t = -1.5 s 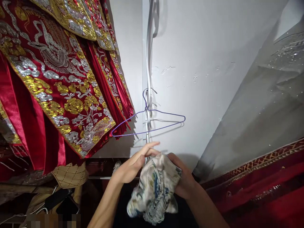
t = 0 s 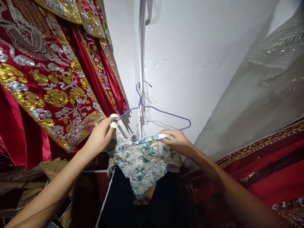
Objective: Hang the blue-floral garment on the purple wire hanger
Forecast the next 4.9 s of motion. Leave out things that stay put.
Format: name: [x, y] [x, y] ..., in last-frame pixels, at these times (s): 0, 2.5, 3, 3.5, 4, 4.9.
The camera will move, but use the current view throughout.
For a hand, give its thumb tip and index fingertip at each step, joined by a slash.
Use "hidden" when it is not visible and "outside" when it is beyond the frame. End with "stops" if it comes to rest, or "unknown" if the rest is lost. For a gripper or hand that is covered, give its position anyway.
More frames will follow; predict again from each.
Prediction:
blue-floral white garment: [143, 161] [139, 153] [136, 151] [132, 155] [134, 159] [138, 152]
purple wire hanger: [145, 117] [160, 110] [142, 116] stops
left hand: [114, 126]/[118, 120] [96, 133]/[112, 134] [118, 166]/[121, 160] [125, 178]/[121, 165] [115, 174]/[110, 169] [145, 187]/[144, 194]
right hand: [162, 140]/[156, 138] [171, 129]/[177, 104] [153, 156]/[144, 139] [142, 175]/[143, 187] [153, 174]/[158, 185] [152, 153]/[154, 160]

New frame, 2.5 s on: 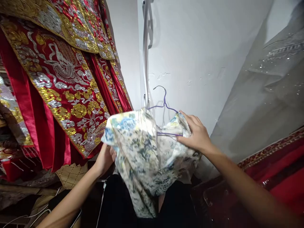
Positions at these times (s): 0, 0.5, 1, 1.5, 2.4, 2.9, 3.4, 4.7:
blue-floral white garment: [147, 158] [143, 157] [140, 160] [142, 165] [146, 157] [148, 157] [152, 158] [147, 184]
purple wire hanger: [164, 117] [148, 123] stops
left hand: [108, 140]/[121, 141] [127, 171]/[130, 166] [135, 183]/[130, 171] [125, 179]/[119, 175] [155, 192]/[154, 200] [152, 188]/[151, 192] [149, 125]/[151, 125] [169, 203]/[171, 206]
right hand: [176, 134]/[179, 111] [160, 160]/[151, 144] [150, 180]/[153, 193] [161, 180]/[167, 191] [159, 159]/[162, 166] [156, 124]/[159, 130] [153, 128]/[155, 133] [157, 164]/[146, 175]

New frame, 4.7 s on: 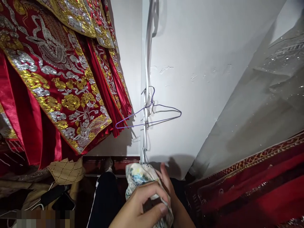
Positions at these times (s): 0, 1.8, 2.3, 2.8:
blue-floral white garment: [145, 184] [144, 163] [158, 159] [152, 158]
purple wire hanger: [150, 114] [152, 120] [148, 114] [151, 114]
left hand: [169, 206]/[170, 208] [122, 122]/[129, 117] [124, 121]/[119, 122] [112, 124]/[118, 121]
right hand: [156, 163]/[144, 174] [177, 150]/[173, 127] unknown

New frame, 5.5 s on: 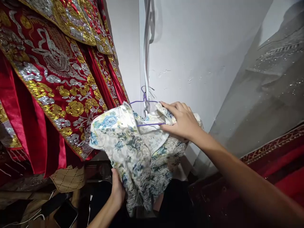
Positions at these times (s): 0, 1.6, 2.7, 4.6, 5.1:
blue-floral white garment: [143, 155] [140, 159] [140, 154] [146, 165] [147, 195]
purple wire hanger: [146, 111] [144, 120] stops
left hand: [122, 164]/[127, 157] [128, 184]/[112, 180] unknown
right hand: [161, 124]/[160, 103] [168, 181]/[165, 187] [158, 120]/[156, 128] [161, 163]/[161, 178] [148, 161]/[136, 169]

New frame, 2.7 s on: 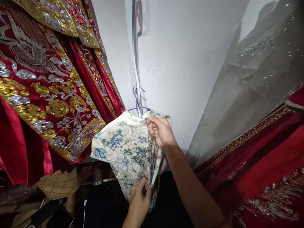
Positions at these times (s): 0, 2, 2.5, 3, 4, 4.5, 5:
blue-floral white garment: [133, 152] [140, 162] [142, 192] [135, 166] [145, 155] [146, 153] [143, 151]
right hand: [149, 117]/[147, 125] [154, 159]/[156, 173] [141, 158]/[130, 168] [146, 128]/[141, 123] [168, 122]/[171, 109] unknown

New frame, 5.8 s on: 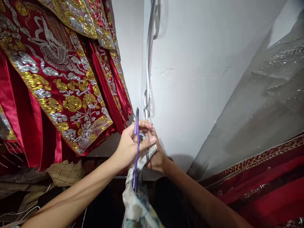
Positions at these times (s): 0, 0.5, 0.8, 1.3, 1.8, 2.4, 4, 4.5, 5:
blue-floral white garment: [138, 190] [143, 153] [141, 161] [131, 160] [133, 159] [149, 152] [156, 150] [152, 168] [163, 183]
purple wire hanger: [137, 146] [158, 113] [146, 119] stops
left hand: [156, 138]/[152, 129] [118, 157]/[127, 156] [126, 176]/[121, 167] [128, 188]/[125, 173] [124, 178]/[121, 175] [148, 184]/[146, 189] [112, 137]/[115, 142] [123, 166]/[124, 172] [164, 190]/[169, 190]

